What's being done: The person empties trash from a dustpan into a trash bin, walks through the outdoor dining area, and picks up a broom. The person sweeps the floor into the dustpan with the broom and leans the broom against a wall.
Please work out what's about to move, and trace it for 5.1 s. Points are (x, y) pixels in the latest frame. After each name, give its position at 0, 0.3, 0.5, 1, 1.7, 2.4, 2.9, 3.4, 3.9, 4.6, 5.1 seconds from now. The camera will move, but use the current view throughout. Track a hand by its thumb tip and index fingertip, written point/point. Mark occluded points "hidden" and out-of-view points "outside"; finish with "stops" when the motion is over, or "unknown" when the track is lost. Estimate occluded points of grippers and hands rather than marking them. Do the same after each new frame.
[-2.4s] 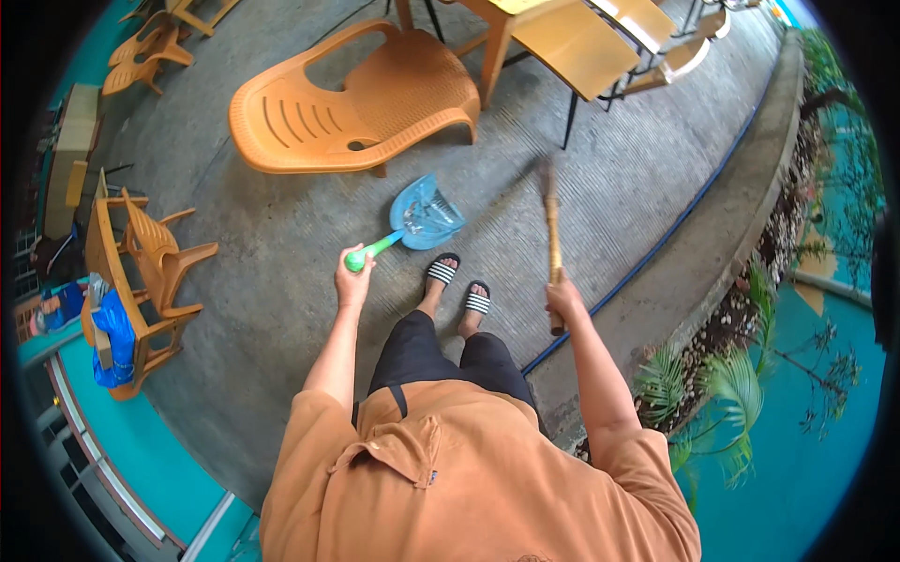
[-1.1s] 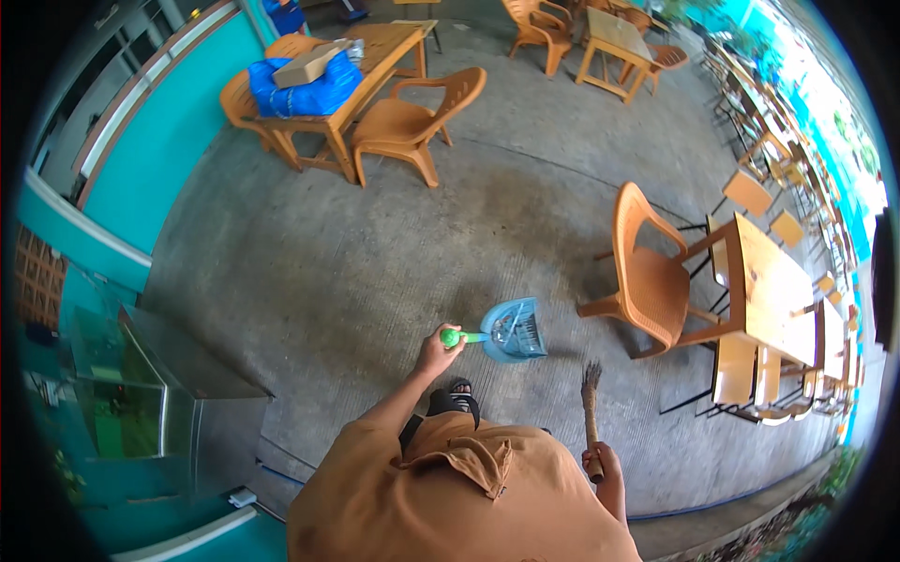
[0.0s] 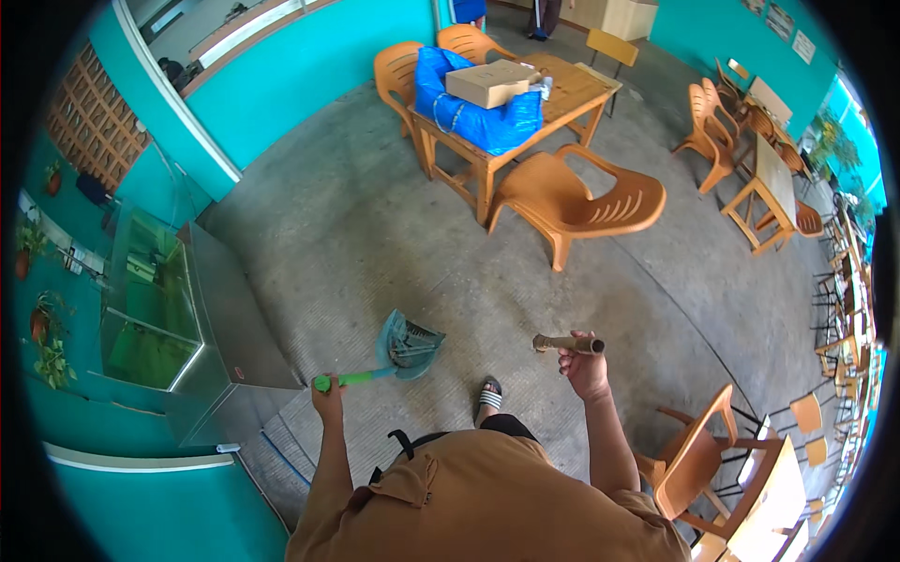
blue dustpan with green handle: (405, 350) (366, 329) (352, 315) (336, 311) (329, 308) (328, 308) (327, 308) (330, 313) (299, 249) (293, 112) (328, 61)
broom with bamboo handle: (565, 344) (525, 269) (489, 222) (407, 136) (341, 108) (341, 98) (341, 112) (340, 116) (344, 107) (321, 83) (318, 65)
left hand: (335, 374)/(331, 373) (309, 349)/(304, 350) (298, 330)/(293, 333) (297, 323)/(293, 327) (280, 324)/(270, 344) (295, 242)/(286, 255) (297, 302)/(292, 317) (304, 338)/(303, 352) (256, 260)/(255, 263) (287, 97)/(289, 103) (309, 50)/(312, 54)
right hand: (594, 331)/(576, 330) (534, 261)/(531, 248) (492, 204)/(495, 202) (408, 122)/(420, 118) (338, 99)/(348, 99) (334, 97)/(342, 96) (341, 99)/(347, 98) (344, 97)/(349, 95) (345, 99)/(347, 97) (313, 85)/(316, 79) (313, 63)/(319, 57)

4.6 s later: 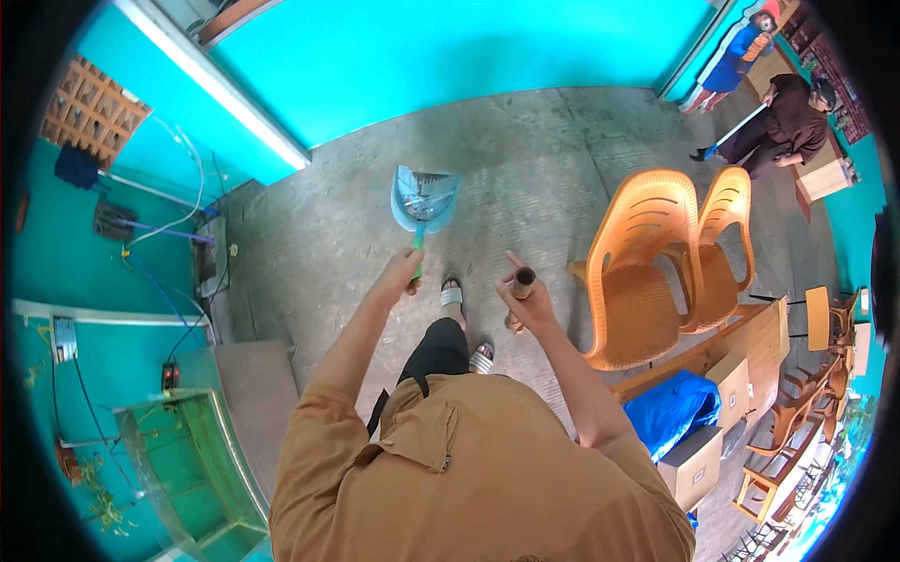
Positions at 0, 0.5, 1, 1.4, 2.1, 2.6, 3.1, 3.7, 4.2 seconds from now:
blue dustpan with green handle: (423, 205) (539, 119) (586, 105) (605, 104) (623, 101) (652, 100) (654, 111) stops
broom with bamboo handle: (519, 302) (525, 179) (579, 106) (589, 78) (567, 49) (546, 45) (546, 46) (538, 48) (487, 36)
left hand: (422, 251)/(424, 254) (521, 110)/(525, 124) (588, 88)/(575, 68) (596, 82)/(589, 70) (562, 45)/(560, 33) (530, 29)/(526, 25) (535, 19)/(528, 18) (519, 28)/(511, 24) (478, 31)/(467, 29)
right hand: (499, 286)/(510, 255) (517, 157)/(533, 127) (581, 104)/(576, 98) (573, 83)/(588, 69) (638, 77)/(627, 77) (670, 91)/(663, 93) (683, 103)/(675, 105) (671, 110)/(668, 123) (558, 70)/(553, 68)

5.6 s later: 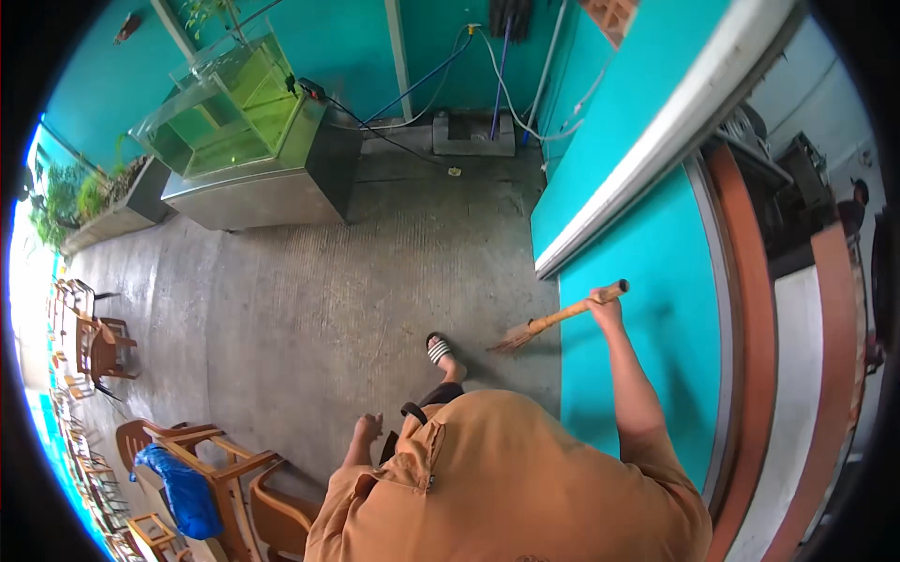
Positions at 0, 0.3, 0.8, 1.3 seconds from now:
broom with bamboo handle: (558, 316) (580, 270) (591, 255) (556, 265)
left hand: (380, 406)/(375, 417) (377, 350)/(375, 359) (378, 363)/(375, 370) (373, 263)/(369, 273)
right hand: (585, 296)/(591, 290) (611, 249)/(617, 240) (620, 236)/(629, 245) (560, 268)/(561, 276)

